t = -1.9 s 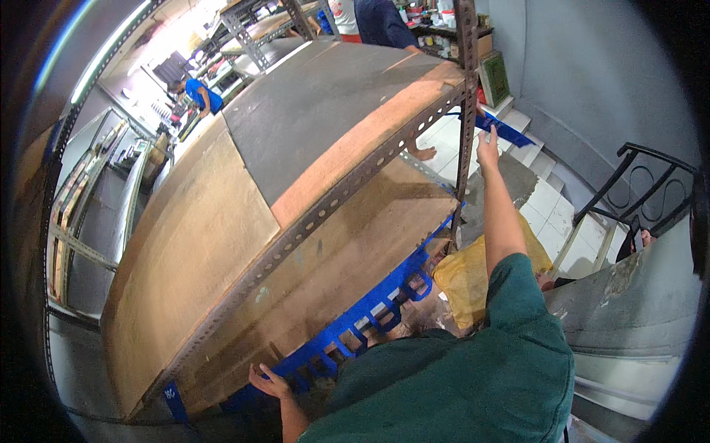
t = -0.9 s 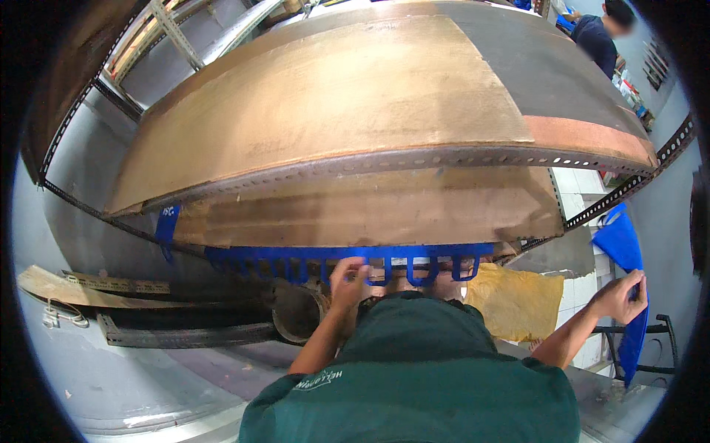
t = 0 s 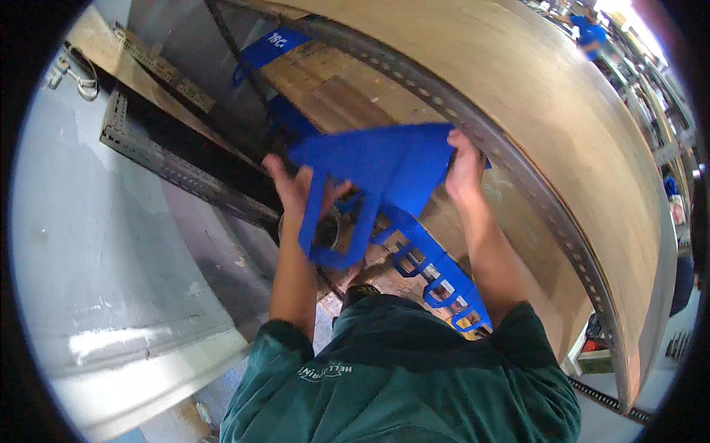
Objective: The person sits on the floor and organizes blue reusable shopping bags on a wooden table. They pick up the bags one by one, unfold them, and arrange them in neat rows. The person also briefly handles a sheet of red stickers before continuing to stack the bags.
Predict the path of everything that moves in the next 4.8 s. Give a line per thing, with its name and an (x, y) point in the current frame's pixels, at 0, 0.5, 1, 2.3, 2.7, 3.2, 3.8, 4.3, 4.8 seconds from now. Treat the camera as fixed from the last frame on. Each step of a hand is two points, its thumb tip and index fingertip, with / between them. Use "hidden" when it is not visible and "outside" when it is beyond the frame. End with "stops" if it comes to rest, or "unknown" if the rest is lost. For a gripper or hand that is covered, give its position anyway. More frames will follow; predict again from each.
blue tote bag with white logo: (383, 168) (326, 90) (310, 80) (332, 35) (337, 34) (328, 36) stops
blue tote bag with white logo: hidden hidden hidden hidden hidden hidden (613, 333) (575, 333) (553, 362)
left hand: (274, 154)/(329, 146) (301, 119)/(298, 114) (289, 96)/(287, 85) (282, 132)/(271, 130) (282, 132)/(272, 129) (291, 115)/(283, 113) (382, 109)/(373, 99) (443, 150)/(440, 134) (476, 215)/(478, 205)
right hand: (452, 135)/(451, 129) (371, 113)/(381, 109) (345, 99)/(356, 86) (346, 46)/(351, 46) (347, 44)/(352, 44) (320, 66)/(322, 64) (544, 331)/(546, 335) (590, 336)/(588, 339) (569, 375)/(571, 377)

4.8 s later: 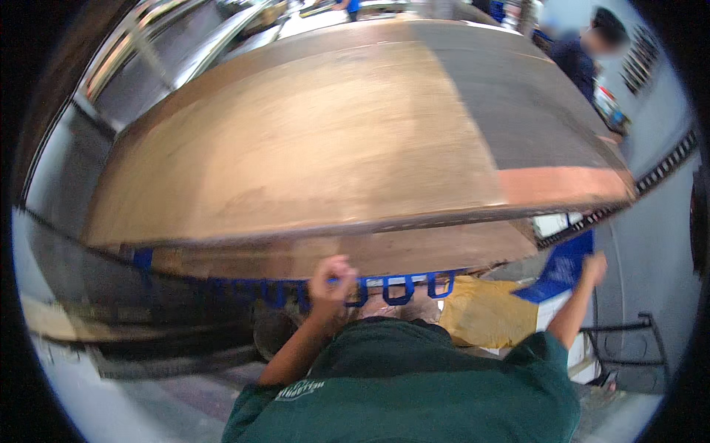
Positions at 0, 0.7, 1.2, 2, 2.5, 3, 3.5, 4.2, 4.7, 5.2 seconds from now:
blue tote bag with white logo: (561, 269) (374, 254) (240, 276) (177, 237) (182, 244) (179, 244) (177, 245) (178, 242) (174, 248) (174, 248)
blue tote bag with white logo: hidden hidden hidden hidden hidden hidden hidden (547, 236) (547, 236) (578, 237)
left hand: (350, 273)/(344, 265) (383, 323)/(404, 306) (260, 298)/(267, 293) (162, 255)/(162, 251) (181, 255)/(184, 260) (189, 261)/(185, 263) (187, 264)/(186, 264) (188, 262)/(183, 266) (233, 259)/(220, 263) (355, 238)/(341, 228)
right hand: (589, 258)/(594, 257) (419, 257)/(411, 244) (292, 286)/(275, 281) (317, 230)/(317, 222) (318, 231)/(318, 224) (314, 232)/(313, 224) (314, 233)/(313, 224) (317, 234)/(315, 225) (423, 262)/(423, 251) (597, 226)/(605, 224)

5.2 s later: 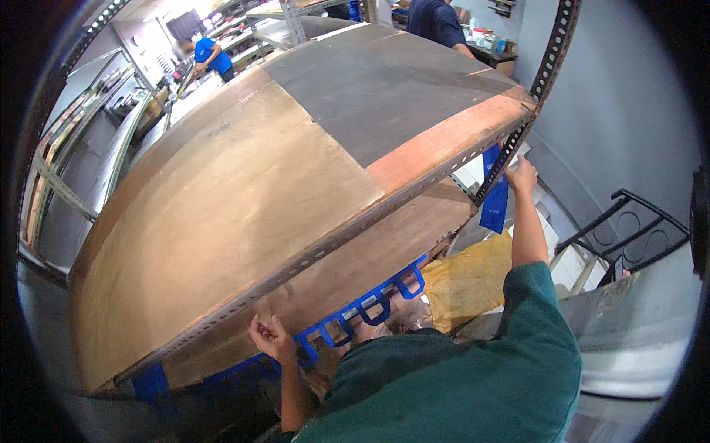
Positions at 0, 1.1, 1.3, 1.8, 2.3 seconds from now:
blue tote bag with white logo: (495, 190) (304, 363) (273, 390) (227, 382) (218, 370)
left hand: (273, 319)/(258, 316) (291, 343)/(295, 319) (235, 381)/(243, 362) (224, 406)/(215, 394) (223, 392)/(211, 383)
right hand: (511, 166)/(519, 158) (354, 369)/(336, 374) (308, 357)/(290, 366) (259, 359)/(246, 344) (256, 359)/(237, 346)

